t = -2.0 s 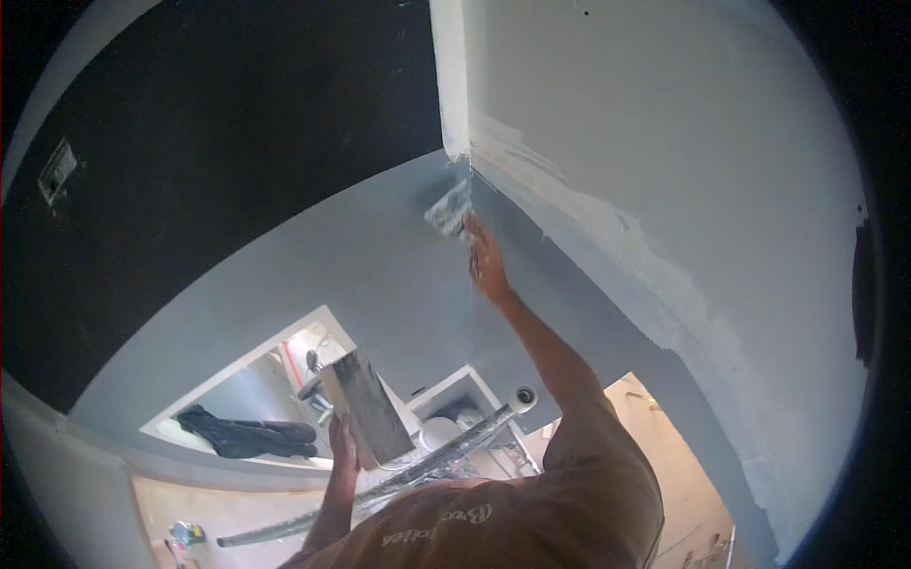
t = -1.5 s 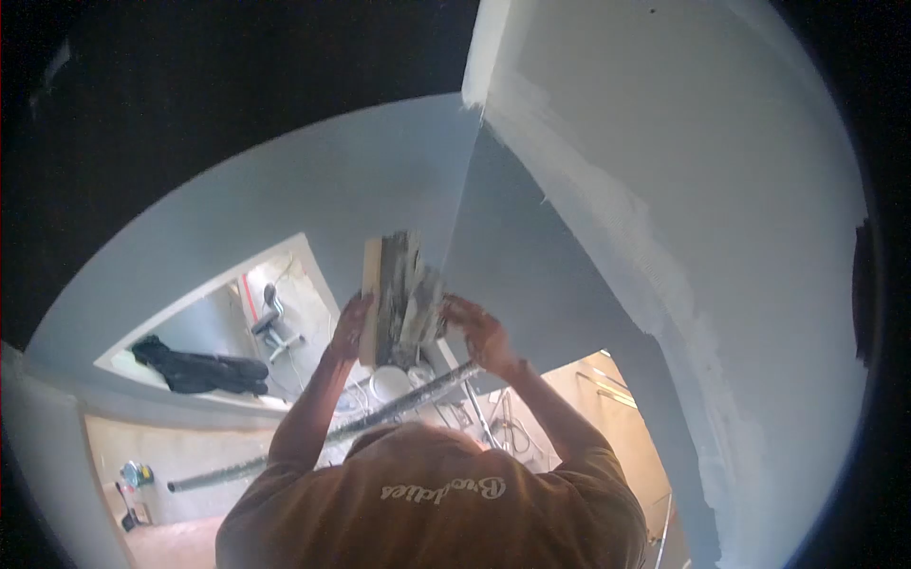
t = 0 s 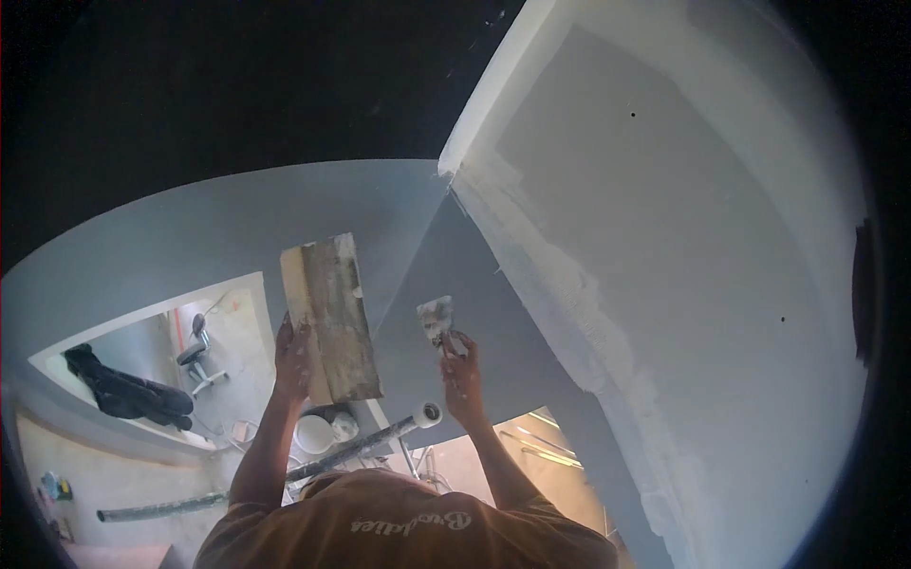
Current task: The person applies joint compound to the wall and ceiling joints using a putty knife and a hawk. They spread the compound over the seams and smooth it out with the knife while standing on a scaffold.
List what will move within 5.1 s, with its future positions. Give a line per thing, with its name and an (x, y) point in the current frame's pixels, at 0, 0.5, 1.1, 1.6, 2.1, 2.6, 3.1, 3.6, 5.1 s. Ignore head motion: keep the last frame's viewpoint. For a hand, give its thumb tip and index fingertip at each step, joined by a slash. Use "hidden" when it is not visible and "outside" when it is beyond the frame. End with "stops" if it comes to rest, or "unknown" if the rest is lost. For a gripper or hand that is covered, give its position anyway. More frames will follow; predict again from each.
small metal putty knife: (438, 323) (428, 322) (371, 358) (393, 297) (561, 36) (569, 25) (566, 27) (556, 52) (520, 109)
wide plaster blade (hawk) with wooden grip: (330, 321) (304, 295) (314, 316) (298, 333) (271, 397) (267, 410) (267, 408) (274, 408) (279, 419)
left hand: (301, 324)/(307, 306) (286, 300)/(275, 280) (292, 308)/(291, 292) (272, 343)/(259, 313) (254, 402)/(246, 382) (250, 413)/(240, 395) (249, 414)/(238, 395) (257, 414)/(249, 396) (260, 421)/(251, 401)
right hand: (442, 361)/(440, 337) (428, 364)/(432, 337) (416, 368)/(393, 354) (428, 313)/(414, 295) (531, 48)/(531, 50) (543, 32)/(547, 31) (541, 32)/(551, 33) (526, 56)/(533, 63) (491, 116)/(498, 117)

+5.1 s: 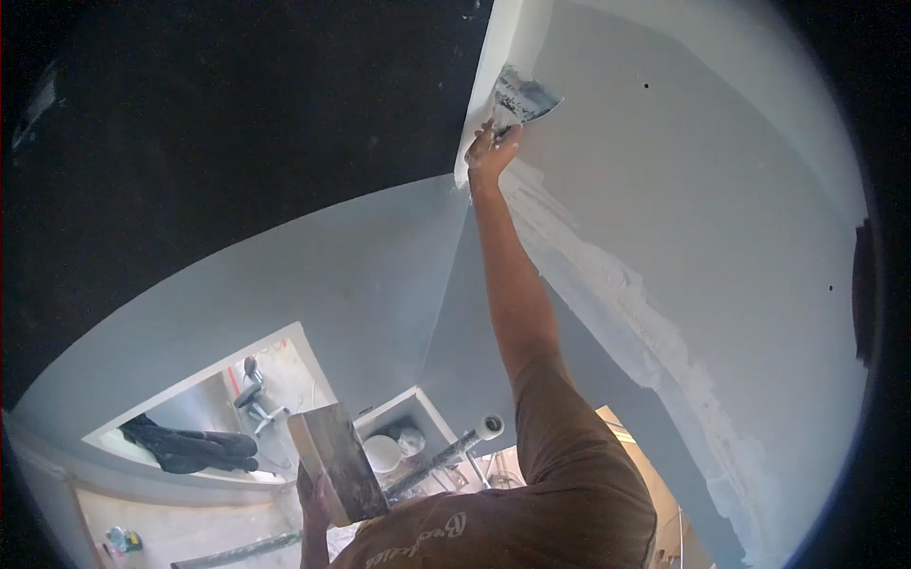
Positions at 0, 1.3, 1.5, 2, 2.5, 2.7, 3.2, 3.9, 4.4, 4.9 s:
small metal putty knife: (518, 104) outside outside (525, 50) (504, 134) (506, 134) (514, 125) (486, 183) (556, 304) (546, 443)
wide plaster blade (hawk) with wooden grip: (337, 464) (317, 466) (314, 462) (317, 459) (326, 461) (332, 455) (334, 446) (351, 366) (421, 325) (434, 367)
left hand: (319, 469)/(307, 451) (297, 473)/(285, 453) (296, 469)/(283, 448) (298, 464)/(289, 448) (308, 467)/(302, 454) (311, 460)/(303, 445) (308, 453)/(300, 437) (320, 364)/(335, 342) (385, 322)/(394, 295) (415, 376)/(388, 345)
right hand: (489, 118)/(497, 118) outside outside (491, 58)/(502, 64) (475, 141)/(483, 144) (483, 139)/(490, 142) (494, 130)/(496, 132) (486, 222)/(479, 221) (576, 336)/(565, 334) (589, 428)/(573, 414)

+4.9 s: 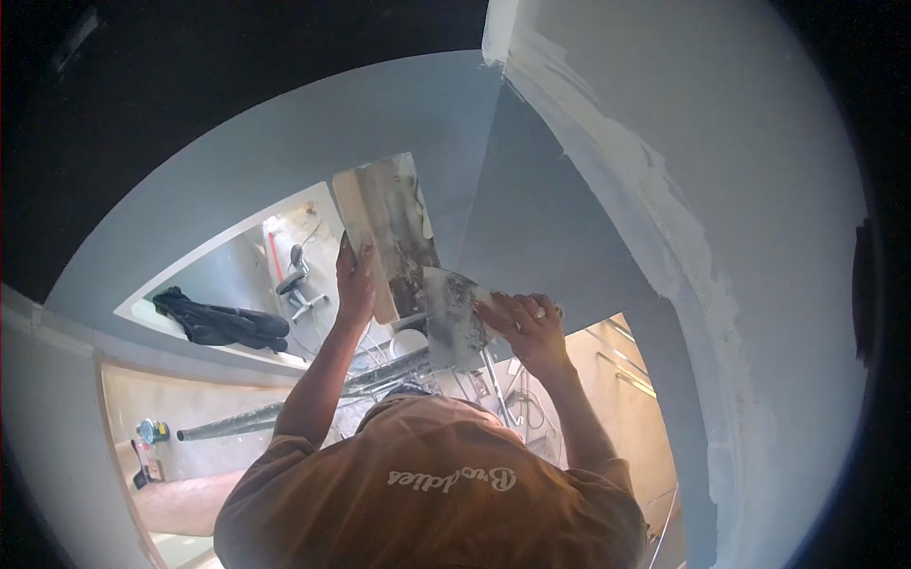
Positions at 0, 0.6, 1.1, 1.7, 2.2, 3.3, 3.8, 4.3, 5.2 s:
small metal putty knife: (461, 316) (471, 223) outside (551, 24) outside (529, 148) (557, 405) (483, 525) outside
wide plaster blade (hawk) with wooden grip: (387, 235) (381, 256) (364, 304) (362, 314) (370, 317) (373, 330) (474, 339) (536, 385) (557, 490)
left hand: (369, 238)/(354, 214) (358, 273)/(343, 246) (347, 312)/(336, 293) (343, 320)/(333, 303) (352, 324)/(341, 307) (357, 336)/(347, 320) (466, 325)/(477, 326) (522, 375)/(536, 370) (569, 487)/(564, 482)
right hand: (509, 318)/(487, 295) (517, 227)/(496, 207) (536, 5)/(539, 11) (526, 30)/(534, 33) (539, 2)/(551, 3) (509, 165)/(511, 160) (555, 423)/(560, 414) (479, 523)/(486, 523) (473, 568)/outside

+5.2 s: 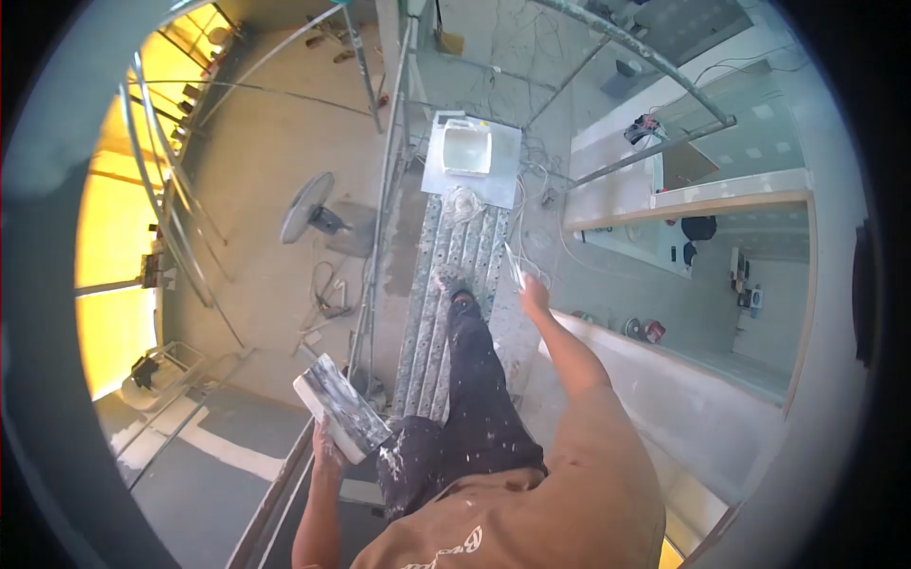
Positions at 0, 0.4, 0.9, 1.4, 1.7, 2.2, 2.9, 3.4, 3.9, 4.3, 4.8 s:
small metal putty knife: (515, 267) (470, 156) (463, 159) (480, 134) (500, 100) (492, 54) (266, 191) (260, 470) outside outside outside
wide plaster blade (hawk) with wooden grip: (342, 408) (384, 320) (391, 326) (393, 231) (443, 140) (445, 48) (251, 378) (285, 542) outside outside outside
left hand: (324, 411)/(327, 399) (373, 321)/(372, 320) (382, 322)/(379, 325) (387, 229)/(385, 229) (433, 137)/(433, 139) (426, 48)/(435, 50) (221, 398)/(231, 372) (296, 564)/(283, 545) outside outside outside
right hand: (519, 288)/(523, 269) (478, 165)/(476, 158) (463, 165)/(464, 162) (491, 148)/(488, 141) (520, 122)/(518, 114) (547, 94)/(524, 60) (351, 275)/(312, 186) (306, 443)/(265, 473) outside outside outside

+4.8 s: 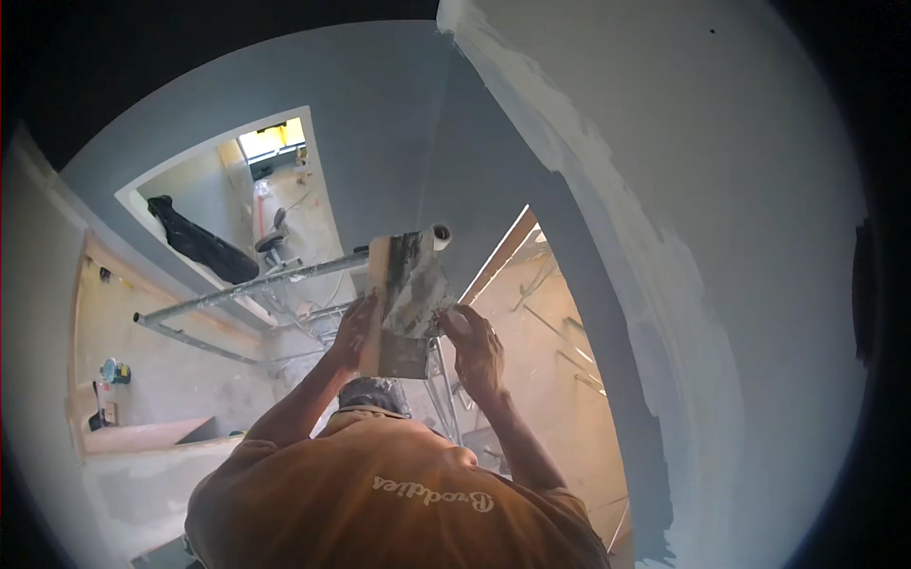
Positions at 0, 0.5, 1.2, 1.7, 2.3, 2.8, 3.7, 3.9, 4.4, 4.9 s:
small metal putty knife: (421, 303) (455, 214) (416, 192) (416, 187) (415, 40) (442, 16) (451, 38) (450, 43) (457, 35) (441, 38)
wide plaster blade (hawk) with wooden grip: (397, 303) (344, 220) (357, 182) (362, 196) (315, 186) (305, 187) (316, 197) (317, 200) (320, 201) (331, 199)
left hand: (371, 296)/(383, 293) (320, 217)/(332, 213) (338, 175)/(342, 176) (337, 198)/(339, 186) (294, 181)/(307, 176) (287, 181)/(301, 177) (299, 190)/(313, 188) (300, 192)/(313, 191) (303, 193)/(316, 193) (312, 196)/(325, 194)
right hand: (465, 336)/(446, 309) (453, 247)/(453, 242) (431, 211)/(424, 204) (435, 205)/(430, 200) (423, 65)/(418, 45) (456, 35)/(449, 16) (458, 56)/(457, 39) (457, 60)/(457, 43) (466, 54)/(463, 36) (456, 55)/(450, 36)

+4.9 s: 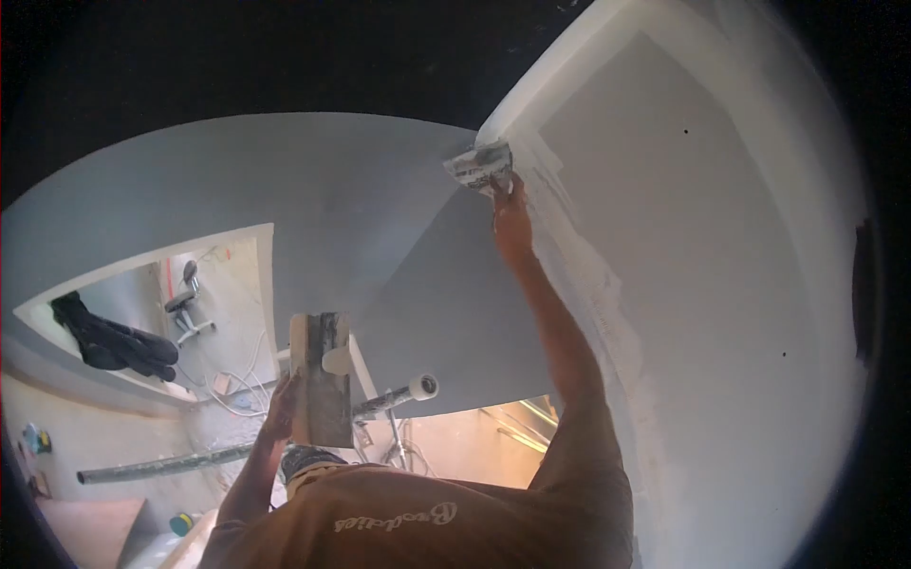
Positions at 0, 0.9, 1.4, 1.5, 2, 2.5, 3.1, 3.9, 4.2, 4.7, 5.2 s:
small metal putty knife: (484, 169) (466, 154) (469, 145) (467, 148) (431, 307) (401, 333) (477, 230) (483, 125) (501, 121) (508, 108) (505, 113)
wide plaster blade (hawk) with wooden grip: (320, 380) (273, 393) (278, 390) (280, 392) (296, 323) (329, 317) (330, 320) (255, 336) (247, 328) (280, 352) (254, 334)
left hand: (296, 378)/(307, 367) (253, 387)/(269, 381) (250, 387)/(267, 381) (250, 389)/(267, 383) (274, 321)/(277, 310) (310, 321)/(300, 298) (306, 310)/(325, 295) (228, 320)/(250, 319) (216, 308)/(245, 310) (255, 328)/(281, 327) (222, 316)/(247, 312)
right hand: (499, 201)/(498, 173) (454, 179)/(474, 160) (462, 180)/(479, 157) (458, 180)/(475, 158) (441, 335)/(433, 326) (429, 355)/(413, 349) (470, 266)/(468, 252) (473, 158)/(494, 131) (494, 156)/(514, 130) (501, 141)/(525, 112) (496, 147)/(518, 120)

